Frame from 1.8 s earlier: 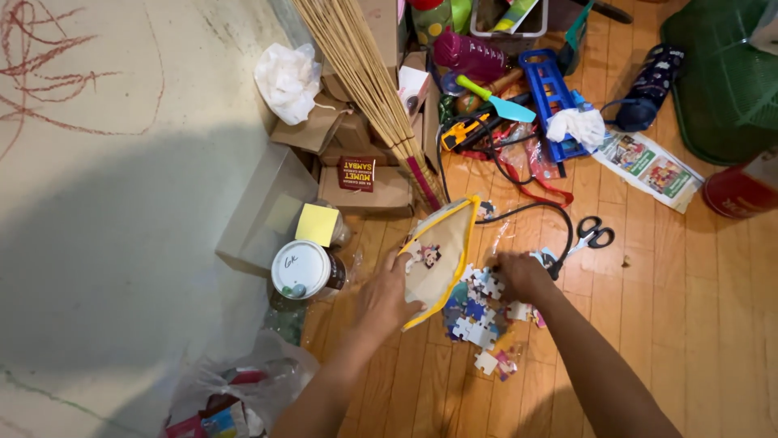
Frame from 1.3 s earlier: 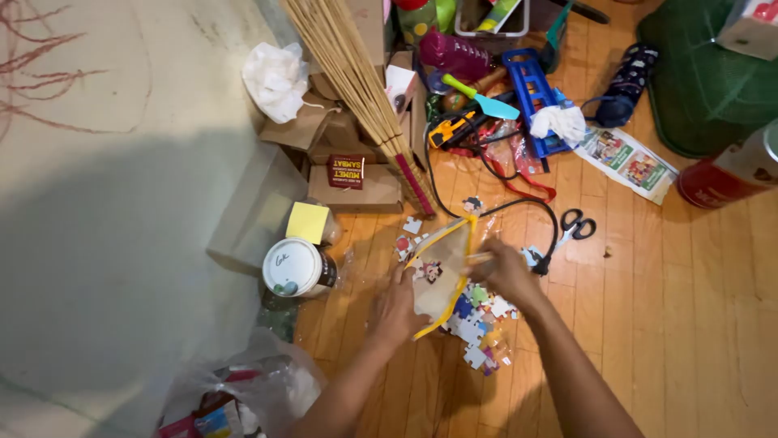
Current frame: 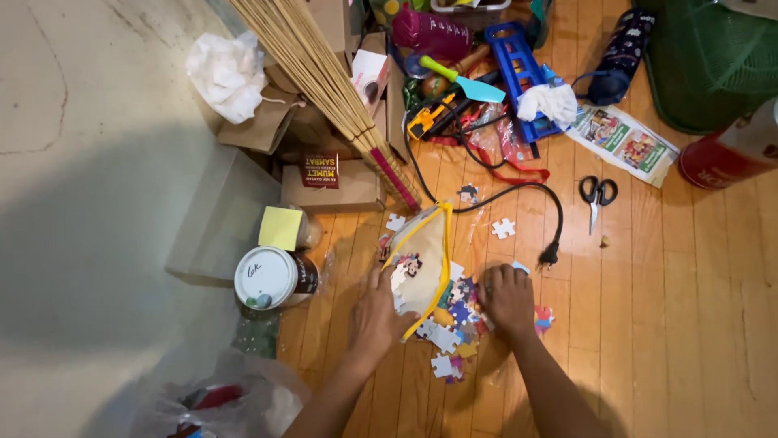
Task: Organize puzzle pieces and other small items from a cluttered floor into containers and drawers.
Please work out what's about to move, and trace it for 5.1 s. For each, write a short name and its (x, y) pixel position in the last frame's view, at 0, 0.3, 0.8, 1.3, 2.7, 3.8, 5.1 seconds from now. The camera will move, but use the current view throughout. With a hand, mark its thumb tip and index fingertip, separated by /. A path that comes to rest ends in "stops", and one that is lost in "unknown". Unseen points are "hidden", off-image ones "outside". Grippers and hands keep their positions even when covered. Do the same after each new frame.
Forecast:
yellow-trimmed zipper pouch: (419, 265) (418, 268) (369, 247) (357, 261) (395, 273) (404, 257) (404, 255)
pile of colorful jigsaw pieces: (480, 314) (479, 310) (465, 313) (474, 316) (483, 301) (400, 267) (445, 251)
left hand: (415, 317)/(391, 267) (414, 317)/(391, 265) (367, 302)/(345, 258) (356, 317)/(328, 272) (389, 327)/(365, 278) (405, 314)/(377, 265) (372, 286)/(374, 252)
right hand: (482, 284)/(493, 270) (492, 268)/(503, 268) (444, 247)/(448, 237) (401, 287)/(400, 249) (436, 334)/(435, 277) (415, 248)/(426, 236) (446, 249)/(458, 231)

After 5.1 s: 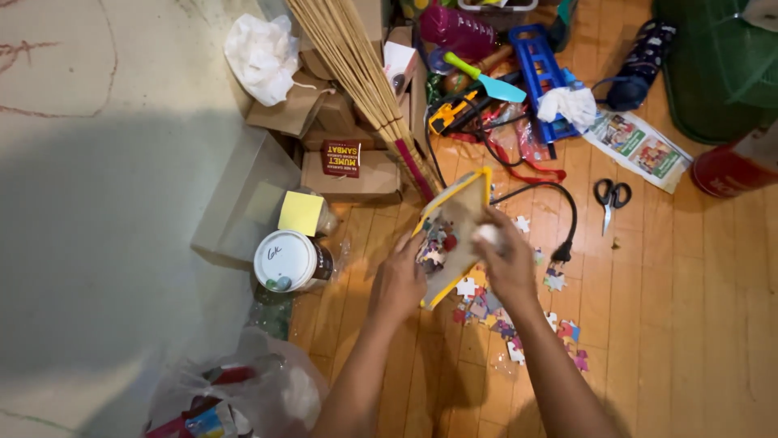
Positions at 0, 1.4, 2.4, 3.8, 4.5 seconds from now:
yellow-trimmed zipper pouch: (450, 238) (439, 224) (443, 227) (472, 239) (484, 253)
pile of colorful jigsaw pieces: (489, 238) (531, 314) (531, 314) (531, 314) (561, 299)
left hand: (414, 267)/(420, 233) (396, 248)/(406, 218) (401, 254)/(411, 224) (439, 269)/(444, 237) (450, 278)/(456, 246)
right hand: (492, 236)/(505, 219) (418, 312)/(416, 297) (483, 254)/(484, 245) (531, 305)/(583, 294) (502, 290)/(541, 280)

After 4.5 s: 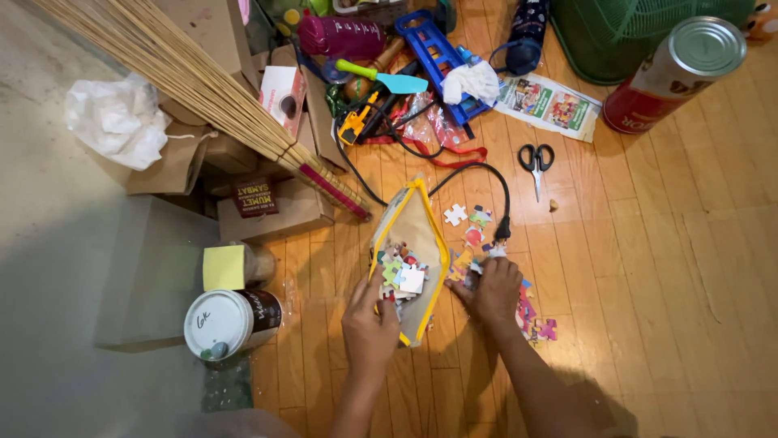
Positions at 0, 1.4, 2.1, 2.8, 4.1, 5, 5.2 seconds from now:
yellow-trimmed zipper pouch: (408, 262) (413, 263) (412, 267) (391, 276) (372, 277) (352, 269) (360, 268)
pile of colorful jigsaw pieces: (492, 280) (490, 278) (492, 256) (463, 278) (446, 264) (339, 287) (346, 283)
left hand: (384, 298)/(378, 265) (386, 300)/(382, 268) (389, 304)/(383, 272) (370, 320)/(359, 288) (344, 313)/(336, 283) (312, 311)/(310, 280) (319, 308)/(317, 277)
right hand: (449, 283)/(481, 261) (484, 296)/(501, 264) (497, 260)/(500, 253) (449, 260)/(458, 245) (440, 257)/(450, 244) (421, 247)/(412, 233) (436, 253)/(435, 236)

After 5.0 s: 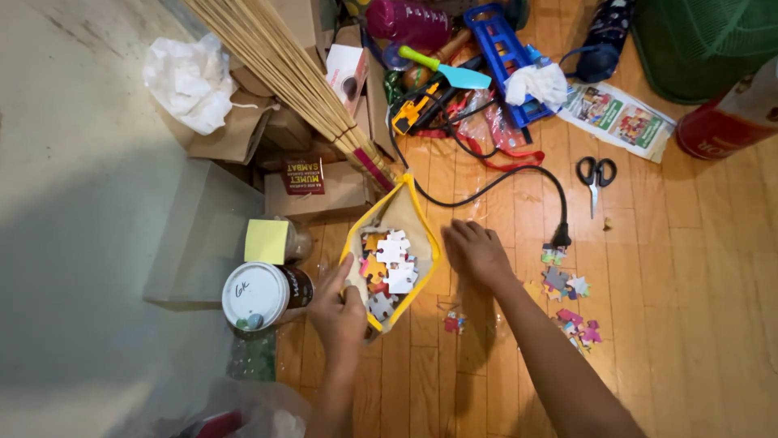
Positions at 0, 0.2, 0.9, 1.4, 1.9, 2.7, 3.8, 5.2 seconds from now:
yellow-trimmed zipper pouch: (393, 253) (401, 254) (472, 273) (492, 277) (497, 267) (501, 277) (495, 267) (483, 266)
pile of colorful jigsaw pieces: (387, 268) (394, 266) (462, 284) (491, 282) (487, 275) (491, 283) (491, 274) (480, 274)
left hand: (348, 288)/(351, 257) (356, 287)/(358, 256) (425, 294)/(435, 265) (457, 292)/(468, 265) (452, 285)/(461, 257) (461, 291)/(472, 262) (458, 283)/(466, 252) (448, 284)/(455, 256)
right hand: (459, 243)/(451, 227) (471, 251)/(472, 234) (524, 285)/(547, 278) (537, 265)/(543, 261) (539, 313)/(570, 295) (557, 259)/(551, 251) (532, 316)/(544, 282) (579, 330)/(590, 328)

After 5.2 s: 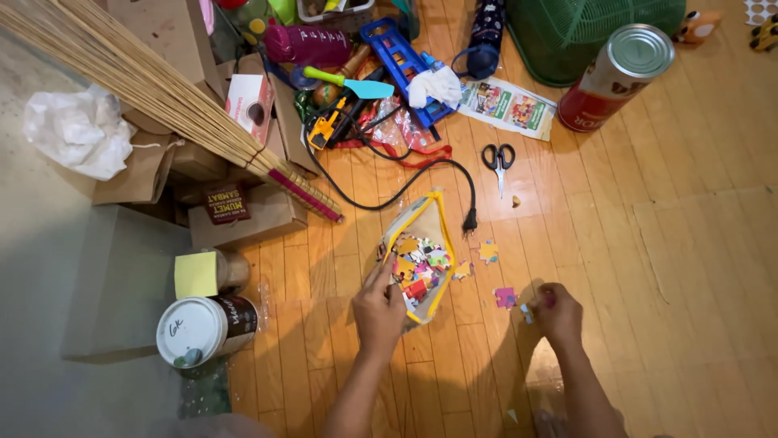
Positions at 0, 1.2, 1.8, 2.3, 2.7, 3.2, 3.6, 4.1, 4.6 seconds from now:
yellow-trimmed zipper pouch: (418, 258) (417, 260) (419, 259) (417, 258) (414, 258) (404, 254) (392, 254) (381, 252) (378, 259)
pile of colorful jigsaw pieces: (417, 266) (417, 266) (418, 265) (416, 264) (413, 264) (405, 263) (394, 261) (382, 259) (381, 267)
pink jigsaw piece: (506, 297) (506, 297) (506, 297) (506, 297) (506, 297) (506, 297) (499, 323) (507, 329) hidden
left hand: (390, 282)/(391, 254) (390, 284)/(391, 256) (389, 285)/(389, 257) (387, 283)/(387, 255) (385, 284)/(384, 256) (375, 281)/(374, 254) (358, 283)/(358, 252) (348, 285)/(344, 255) (349, 290)/(347, 262)
right hand: (533, 301)/(543, 297) (510, 293)/(514, 294) (483, 254)/(505, 246) (457, 273)/(470, 261) (454, 275)/(462, 260) (483, 278)/(490, 250) (507, 322)/(516, 318) (510, 329)/(518, 319) (418, 306)/(418, 297)

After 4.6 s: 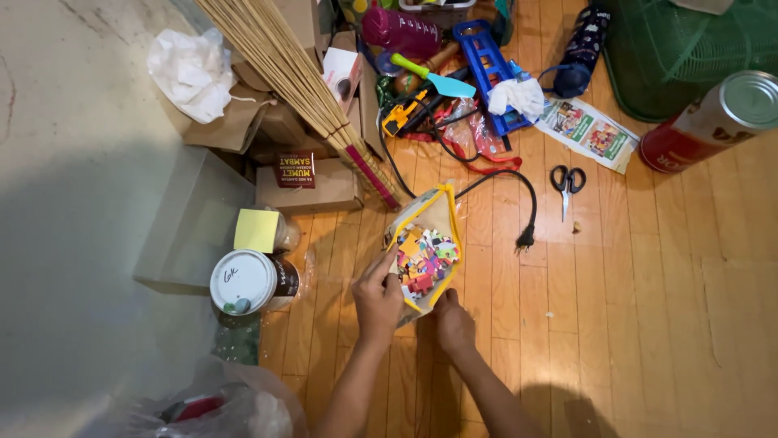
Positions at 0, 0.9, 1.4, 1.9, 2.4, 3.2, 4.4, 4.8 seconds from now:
yellow-trimmed zipper pouch: (423, 252) (469, 221) (505, 231) hidden hidden hidden hidden hidden
black-handled scissors: (566, 187) (566, 190) (574, 222) hidden hidden hidden hidden hidden
pile of colorful jigsaw pieces: (424, 260) (466, 228) (504, 244) hidden hidden hidden hidden hidden
left hand: (387, 273)/(393, 246) (423, 243)/(430, 212) (446, 257)/(456, 216) unknown
right hand: (440, 306)/(441, 297) (549, 200)/(555, 187) (579, 195)/(574, 186) unknown

